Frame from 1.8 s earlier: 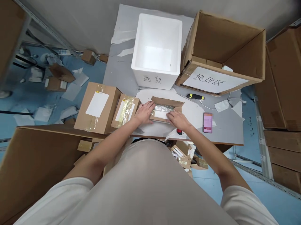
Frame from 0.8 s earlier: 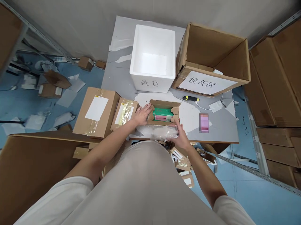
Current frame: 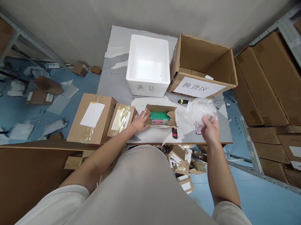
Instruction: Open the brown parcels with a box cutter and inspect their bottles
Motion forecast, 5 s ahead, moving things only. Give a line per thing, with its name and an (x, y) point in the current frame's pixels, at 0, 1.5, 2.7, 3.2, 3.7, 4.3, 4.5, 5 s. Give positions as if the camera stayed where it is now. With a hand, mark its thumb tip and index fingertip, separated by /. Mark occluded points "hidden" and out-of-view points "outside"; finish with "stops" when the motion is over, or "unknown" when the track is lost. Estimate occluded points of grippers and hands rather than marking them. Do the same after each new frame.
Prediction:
small brown cardboard parcel: (161, 116) (160, 121) (159, 119) (159, 116) (162, 106) stops
clear bubble wrap: (200, 112) (167, 99) (167, 99) (167, 99) hidden hidden hidden hidden
green product box: (159, 118) (159, 118) (163, 116) (162, 114) (171, 124) (155, 127) (155, 128) (157, 131)
left hand: (150, 127)/(150, 114) (151, 132)/(148, 112) (154, 131)/(147, 111) (155, 126)/(147, 108) (150, 119)/(147, 109) (153, 135)/(152, 121) (153, 134)/(156, 124) (159, 137)/(158, 124)
right hand: (201, 119)/(203, 113) (177, 125)/(174, 118) (167, 122)/(167, 114) (163, 119)/(163, 113) (180, 133)/(187, 125) (167, 137)/(171, 124) (158, 139)/(160, 126) (160, 133)/(157, 123)

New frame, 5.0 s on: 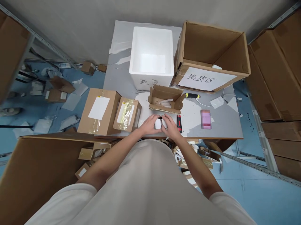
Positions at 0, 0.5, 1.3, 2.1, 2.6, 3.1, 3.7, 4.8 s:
pink bottle with steel lid: hidden hidden (157, 123) (156, 123) (162, 113) (161, 103) (164, 103) (163, 104)
left hand: (162, 130)/(161, 118) (159, 126)/(160, 118) (156, 129)/(153, 123) (158, 129)/(157, 116) (160, 132)/(152, 112) (153, 122)/(154, 111) (153, 120)/(159, 113) (147, 118)/(156, 115)
right hand: (164, 126)/(161, 116) (161, 128)/(158, 119) (167, 123)/(164, 120) (156, 127)/(158, 119) (174, 105)/(174, 98) (178, 84)/(173, 79) (178, 87)/(175, 80) (178, 86)/(176, 84)

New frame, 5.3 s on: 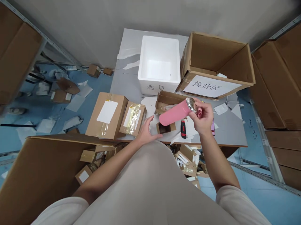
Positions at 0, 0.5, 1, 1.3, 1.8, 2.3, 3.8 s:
green product box: (165, 128) (159, 127) (160, 127) (161, 127) (162, 127) (162, 127) (165, 126)
pink bottle with steel lid: (178, 112) (172, 124) (163, 125) (162, 126) (162, 126) (163, 127) hidden
left hand: (162, 135)/(155, 116) (162, 134)/(161, 121) (160, 133)/(160, 122) (161, 134)/(160, 122) (160, 133)/(160, 121) (159, 134)/(162, 122) (163, 133)/(164, 125)
right hand: (189, 115)/(196, 106) (178, 130)/(184, 123) (163, 129)/(163, 122) (162, 130)/(165, 126) (171, 127)/(165, 125) (167, 128)/(167, 129) (166, 134)/(166, 129)

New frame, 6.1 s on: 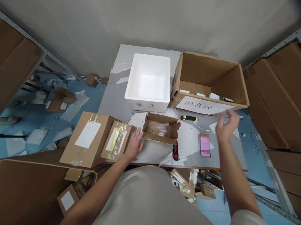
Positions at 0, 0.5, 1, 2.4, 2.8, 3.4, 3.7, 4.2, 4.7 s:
small brown cardboard parcel: (161, 128) (159, 134) (156, 135) (165, 137) (197, 166) (192, 185) stops
clear bubble wrap: (171, 112) (171, 112) (171, 112) (171, 112) (171, 112) (171, 112) (171, 112) (171, 112) (168, 122)
left hand: (143, 141)/(144, 131) (144, 147)/(142, 134) (144, 156)/(140, 138) (153, 151)/(147, 136) (180, 190)/(182, 158) (188, 191)/(189, 177) (165, 159)/(163, 148) (149, 148)/(148, 136) (164, 133)/(161, 125)
right hand: (218, 116)/(221, 110) (169, 149)/(174, 139) (163, 156)/(172, 143) (174, 164)/(175, 161) outside/(218, 220) outside (190, 176)/(192, 167) (164, 133)/(174, 121) (165, 132)/(164, 127)

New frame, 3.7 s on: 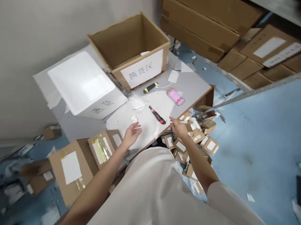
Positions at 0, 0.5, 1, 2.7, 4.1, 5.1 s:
small brown parcel with yellow tape: (106, 148) (106, 148) (106, 148) (106, 148) (130, 125) (136, 126)
left hand: (143, 129)/(139, 123) (133, 134)/(127, 126) (137, 114)/(132, 111) (172, 131)/(170, 126) (99, 135)/(112, 129) (129, 144)/(123, 138)
right hand: (172, 124)/(170, 117) (138, 115)/(138, 100) (138, 112)/(135, 111) (197, 136)/(207, 135) (144, 122)/(144, 119) (146, 130)/(145, 120)

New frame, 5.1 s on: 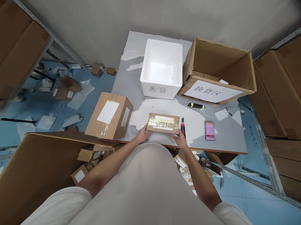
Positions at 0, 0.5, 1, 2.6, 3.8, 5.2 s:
left hand: (152, 133)/(150, 124) (150, 126)/(150, 124) (149, 125)/(149, 125) (148, 124)/(149, 122) unknown
right hand: (172, 135)/(175, 127) (176, 130)/(174, 128) (173, 126)/(171, 128) (179, 128)/(177, 125) (172, 138)/(173, 129) unknown

